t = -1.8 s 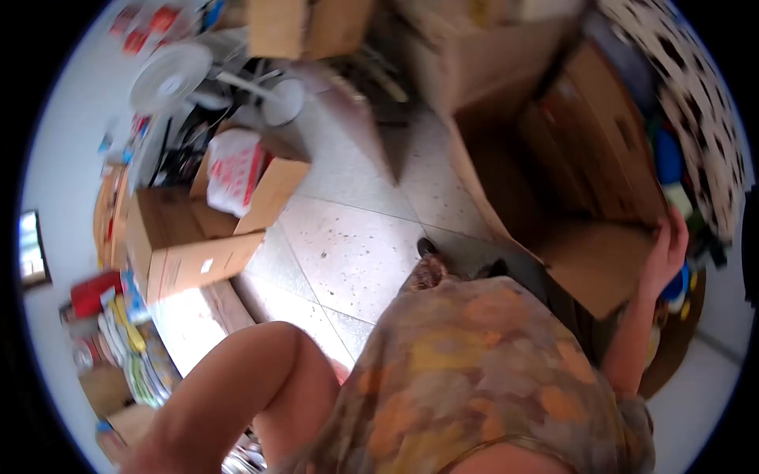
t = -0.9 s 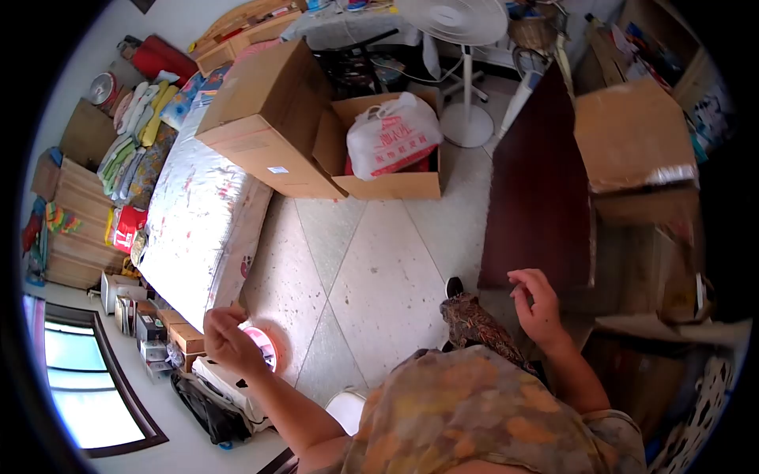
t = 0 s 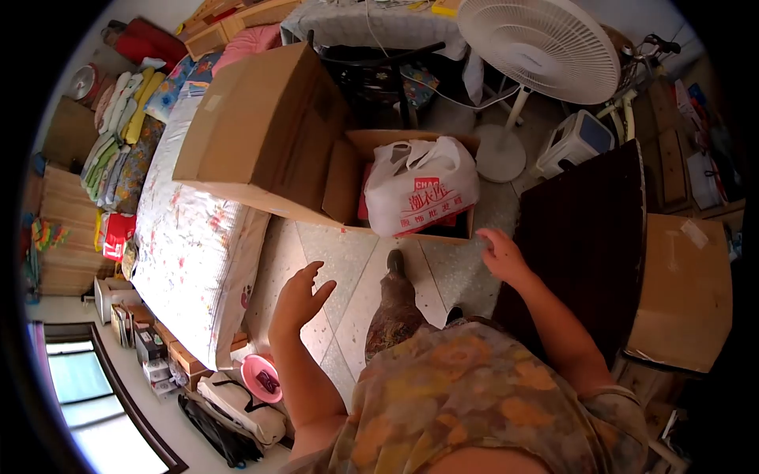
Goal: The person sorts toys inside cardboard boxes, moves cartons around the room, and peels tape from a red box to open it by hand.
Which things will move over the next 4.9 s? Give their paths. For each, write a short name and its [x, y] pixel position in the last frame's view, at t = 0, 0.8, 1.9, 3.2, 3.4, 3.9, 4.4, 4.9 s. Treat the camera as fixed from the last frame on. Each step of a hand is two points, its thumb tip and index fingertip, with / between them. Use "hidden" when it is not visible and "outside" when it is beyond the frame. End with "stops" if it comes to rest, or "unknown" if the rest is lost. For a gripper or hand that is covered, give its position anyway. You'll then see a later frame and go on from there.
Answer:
white plastic shopping bag: [420, 186] [416, 185] [448, 180] [321, 13] [345, 18] [365, 35] stops
left hand: [332, 284]/[319, 265] [314, 207]/[313, 199] [425, 127]/[410, 134] [310, 35]/[309, 31] [336, 35]/[342, 31] [336, 45]/[344, 44] [333, 201]/[337, 205] [347, 227]/[351, 230]
right hand: [484, 251]/[480, 234] [428, 209]/[431, 199] [461, 164]/[455, 151] outside [329, 20]/[334, 22] [373, 47]/[374, 42] [458, 252]/[460, 246] [450, 223]/[450, 219]

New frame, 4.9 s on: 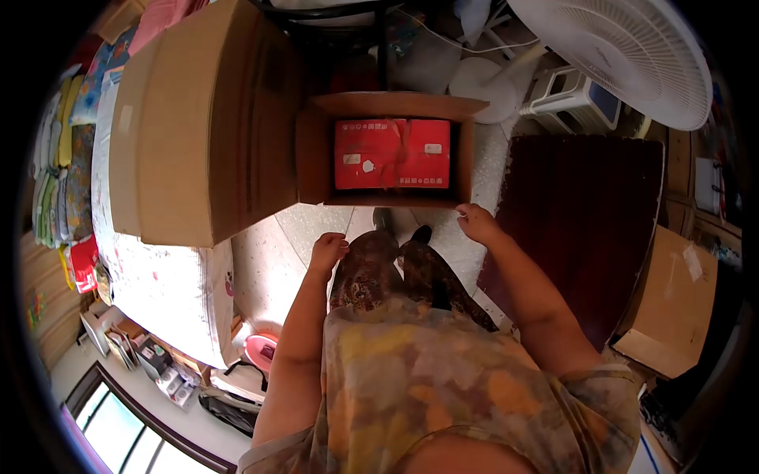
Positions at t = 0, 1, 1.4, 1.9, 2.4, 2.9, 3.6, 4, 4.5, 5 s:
red gift box with ribbon handles: [393, 154] [393, 154] [393, 154] [393, 154] [388, 150] [388, 150] [383, 146] [380, 145] [383, 165] [370, 167]
left hand: [339, 237]/[343, 237] [354, 260]/[356, 260] [351, 245]/[354, 244] [374, 270]/[371, 273] [375, 287]/[373, 293] unknown
right hand: [460, 221]/[458, 212] [432, 220]/[430, 214] [434, 220]/[432, 216] [415, 190]/[411, 183] [394, 164]/[400, 152] [393, 178]/[395, 167] [388, 165]/[392, 163] [398, 174]/[404, 170] [405, 176]/[410, 174] [427, 183]/[434, 184]

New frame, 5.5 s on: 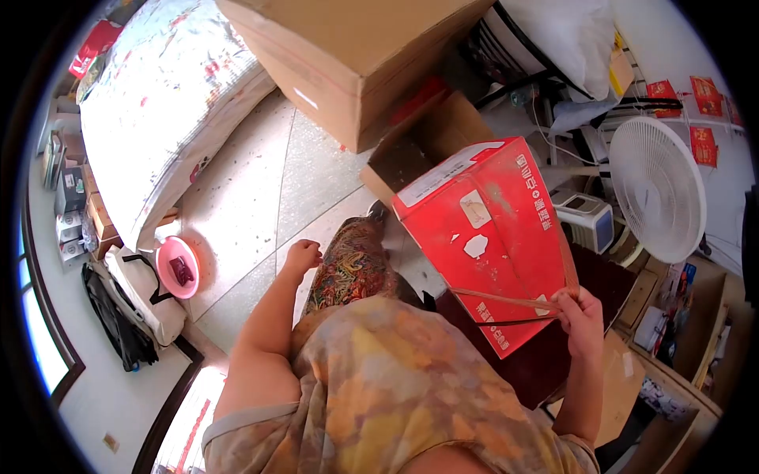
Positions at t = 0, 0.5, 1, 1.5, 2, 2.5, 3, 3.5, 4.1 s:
red gift box with ribbon handles: [492, 239] [405, 283] [339, 262] [327, 245] [326, 244] [319, 239] stops
open brown cardboard carton: [427, 148] [427, 148] [427, 148] [427, 148] [427, 148] [427, 148] [430, 185] [448, 208] [432, 251]
left hand: [317, 242]/[319, 243] [260, 244]/[264, 247] [218, 247]/[222, 248] [203, 261]/[206, 259] [203, 253]/[205, 253] [258, 201]/[259, 202] [372, 163]/[368, 156] [414, 187]/[407, 186] [479, 282]/[470, 274]
right hand: [562, 290]/[558, 294] [449, 333]/[443, 341] [342, 295]/[344, 298] [318, 260]/[322, 263] [312, 249]/[314, 252] [301, 244]/[305, 245] [305, 281]/[321, 278] [263, 342]/[266, 341] [257, 368]/[259, 365]

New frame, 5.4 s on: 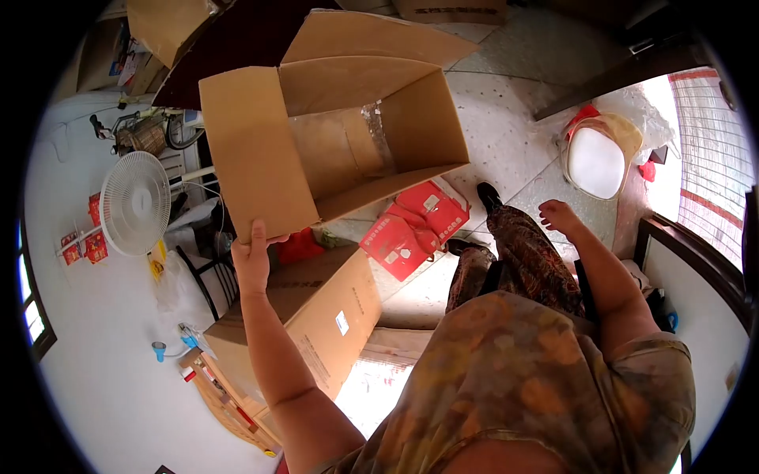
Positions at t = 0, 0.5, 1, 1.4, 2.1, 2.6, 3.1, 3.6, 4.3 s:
open brown cardboard carton: [344, 136] [355, 122] [363, 96] [386, 89] [383, 101] [327, 128] stops
left hand: [256, 220]/[271, 221] [264, 198]/[277, 201] [274, 131]/[289, 142] [298, 102]/[310, 118] [298, 151]/[295, 152] [329, 200]/[316, 192] [403, 301]/[408, 303] [373, 315]/[376, 311] [392, 310]/[392, 312]

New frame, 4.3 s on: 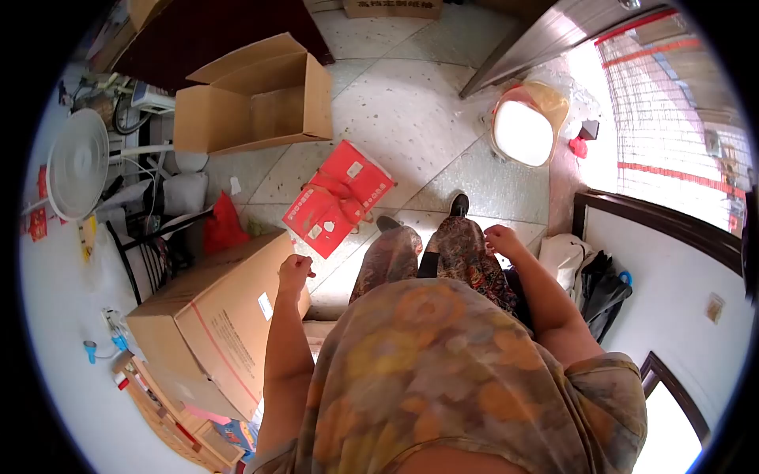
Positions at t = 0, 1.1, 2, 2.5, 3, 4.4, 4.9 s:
small white-seated chair in plastic wrap: [523, 130] [523, 130] [523, 130] [523, 130] [515, 151] [501, 178] [501, 178]
left hand: [310, 259]/[310, 263] [420, 213]/[419, 212] [443, 219]/[441, 219] [468, 237]/[467, 237] [465, 234]/[465, 234] [419, 256]/[420, 255] [361, 216]/[358, 213]
right hand: [486, 235]/[484, 234] [545, 242]/[541, 236] [536, 206]/[536, 201] [544, 168]/[551, 168] [536, 186]/[534, 189] [465, 177]/[462, 170] [362, 171]/[355, 173]

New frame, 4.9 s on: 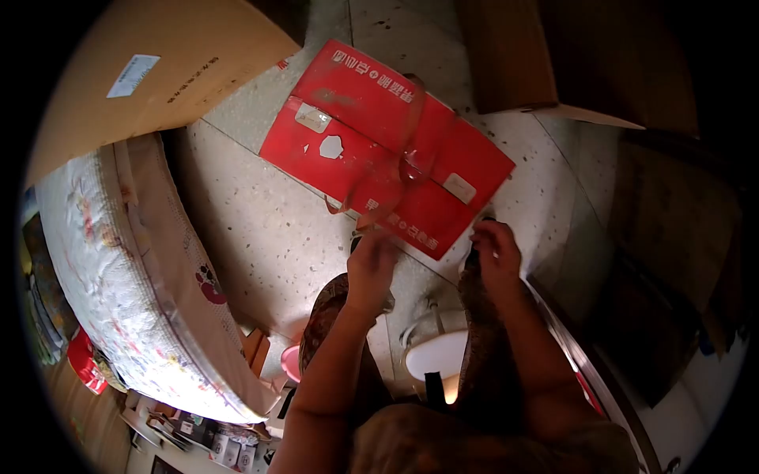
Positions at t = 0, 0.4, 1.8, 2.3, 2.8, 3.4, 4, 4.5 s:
red gift box with ribbon handles: [385, 148] [385, 148] [390, 138] [400, 173] [398, 188] [394, 169] stops
left hand: [387, 249]/[391, 239] [395, 288]/[399, 277] [403, 234]/[391, 227] [448, 300]/[433, 294] [483, 318]/[480, 311] [412, 355]/[403, 345] [412, 352]/[404, 343] [412, 350]/[410, 341]
right hand: [485, 241]/[480, 228] [489, 244]/[481, 235] [511, 300]/[507, 293] [510, 313]/[508, 308] [500, 303]/[496, 294] [399, 252]/[401, 221] [323, 256]/[312, 238] [296, 255]/[281, 235]

